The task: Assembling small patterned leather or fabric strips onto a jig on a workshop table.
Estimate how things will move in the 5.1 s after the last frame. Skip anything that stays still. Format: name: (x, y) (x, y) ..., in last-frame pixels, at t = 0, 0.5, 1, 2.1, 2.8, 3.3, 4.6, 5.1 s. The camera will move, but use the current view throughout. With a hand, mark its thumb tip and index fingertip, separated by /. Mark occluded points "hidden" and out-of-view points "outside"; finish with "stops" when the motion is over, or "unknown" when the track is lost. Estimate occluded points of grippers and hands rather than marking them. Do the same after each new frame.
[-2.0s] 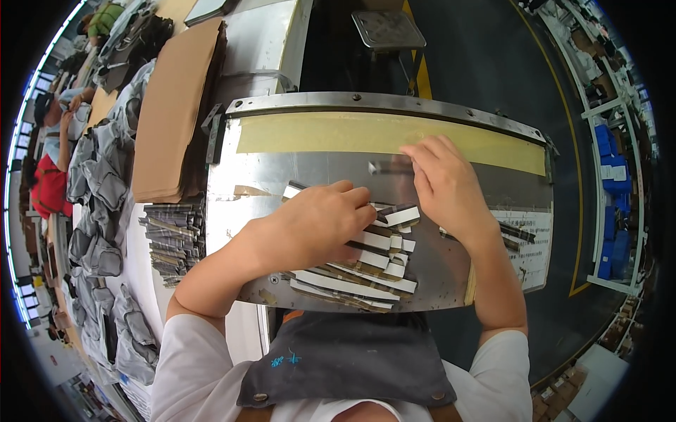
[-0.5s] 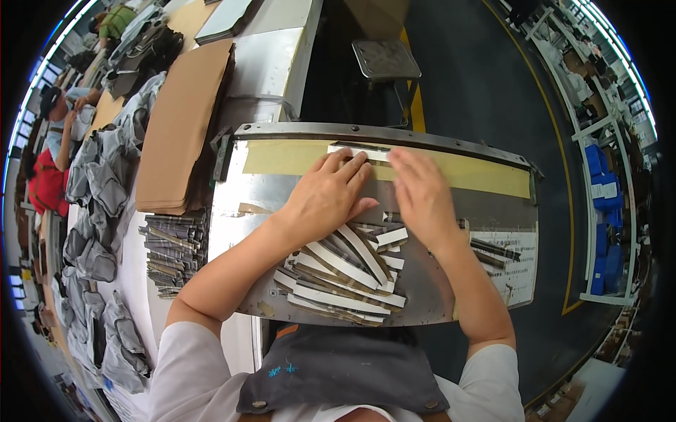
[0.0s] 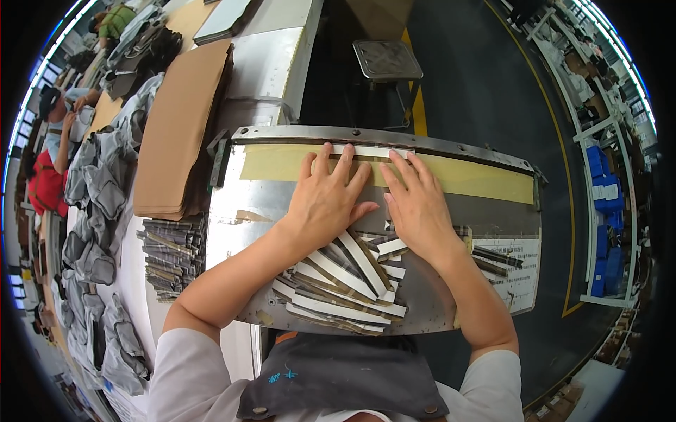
plaid strip with white backing: (369, 152) (369, 152) (369, 173) (378, 153) (386, 206) hidden hidden hidden
plaid strip with white backing: hidden hidden hidden hidden (374, 263) (350, 174) (366, 182) (381, 155)
left hand: (371, 203)/(362, 163) (374, 207)/(364, 167) (372, 208)/(367, 172) (376, 208)/(373, 168) (354, 258)/(377, 246) (368, 204)/(367, 174) (377, 213)/(371, 181) (374, 207)/(371, 168)
right hand: (389, 196)/(386, 167) (388, 197)/(382, 169) (392, 196)/(389, 167) (392, 198)/(389, 170) (401, 211)/(390, 194) (391, 203)/(384, 176) (408, 209)/(399, 180) (396, 198)/(390, 168)

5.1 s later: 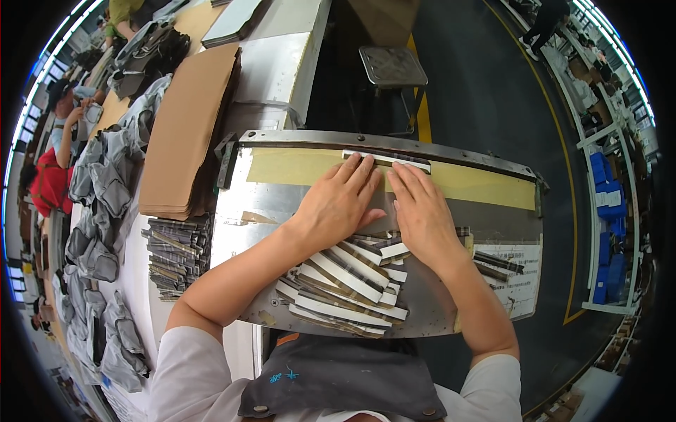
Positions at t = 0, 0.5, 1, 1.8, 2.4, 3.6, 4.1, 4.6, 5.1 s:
plaid strip with white backing: (386, 160) (386, 161) (382, 171) (404, 221) hidden hidden hidden hidden hidden
plaid strip with white backing: hidden hidden hidden (380, 169) (376, 158) (382, 156) (381, 160) (456, 228) hidden
plaid strip with white backing: hidden hidden hidden hidden hidden hidden hidden (375, 234) (374, 205)
left hand: (378, 211)/(375, 173) (382, 214)/(380, 174) (347, 294)/(363, 269) (377, 217)/(379, 184) (382, 209)/(373, 169) (381, 207)/(375, 166) (381, 209)/(376, 172) (352, 278)/(365, 256) (373, 213)/(374, 198)
right hand: (399, 203)/(394, 173) (398, 202)/(393, 174) (408, 200)/(397, 178) (415, 181)/(414, 171) (394, 199)/(392, 173) (398, 200)/(393, 170) (397, 202)/(392, 172) (389, 251)/(374, 218) (380, 215)/(377, 186)

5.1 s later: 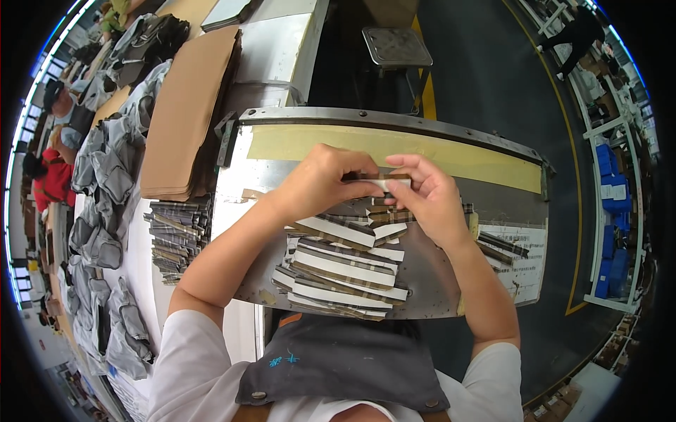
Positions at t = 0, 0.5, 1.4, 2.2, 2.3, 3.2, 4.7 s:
plaid strip with white backing: (377, 181) (383, 135) (378, 170) (383, 134) (383, 134) (383, 138) hidden
left hand: (376, 190)/(377, 175) (381, 184)/(376, 145) (379, 188)/(376, 160) (384, 188)/(383, 146) (384, 190)/(383, 148) (385, 193)/(380, 153) (377, 180)/(370, 146)
right hand: (382, 192)/(380, 162) (403, 172)/(400, 149) (407, 178)/(404, 151) (401, 175)/(395, 146) (402, 177)/(395, 147) (401, 182)/(390, 151) (402, 179)/(401, 151)

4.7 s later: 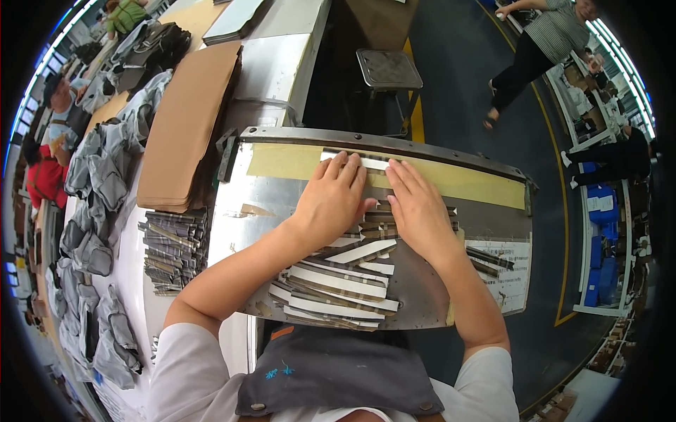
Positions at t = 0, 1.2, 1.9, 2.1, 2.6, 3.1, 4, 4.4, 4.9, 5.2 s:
plaid strip with white backing: (364, 162) (369, 179) (378, 153) (379, 154) (376, 158) (403, 200) (403, 200) hidden hidden hidden
plaid strip with white backing: hidden hidden hidden hidden hidden hidden (331, 129) (371, 157) stops
left hand: (367, 198)/(361, 165) (376, 208)/(368, 175) (379, 205)/(377, 167) (380, 208)/(377, 169) (375, 204)/(374, 176) (354, 265)/(350, 249) (316, 154)/(317, 148) (377, 200)/(371, 165) (381, 206)/(371, 164) (382, 210)/(372, 168)
right hand: (391, 197)/(390, 171) (405, 201)/(397, 175) (394, 200)/(386, 168) (392, 201)/(386, 169) (393, 198)/(385, 166) (396, 237)/(387, 217) (368, 260)/(361, 248) (393, 191)/(394, 163) (385, 197)/(384, 169) (385, 198)/(385, 171)

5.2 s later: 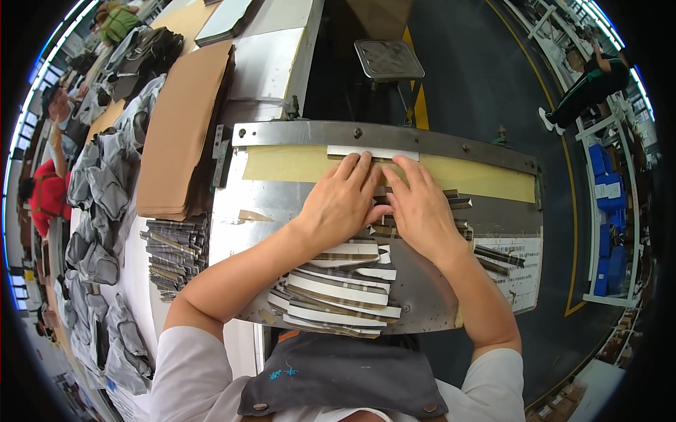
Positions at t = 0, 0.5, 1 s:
plaid strip with white backing: (373, 154) (370, 180) (372, 155)
left hand: (388, 209)/(375, 166) (386, 212)/(375, 183) (381, 202)/(374, 168)
right hand: (391, 196)/(390, 168) (405, 202)/(402, 182) (395, 201)/(390, 168)

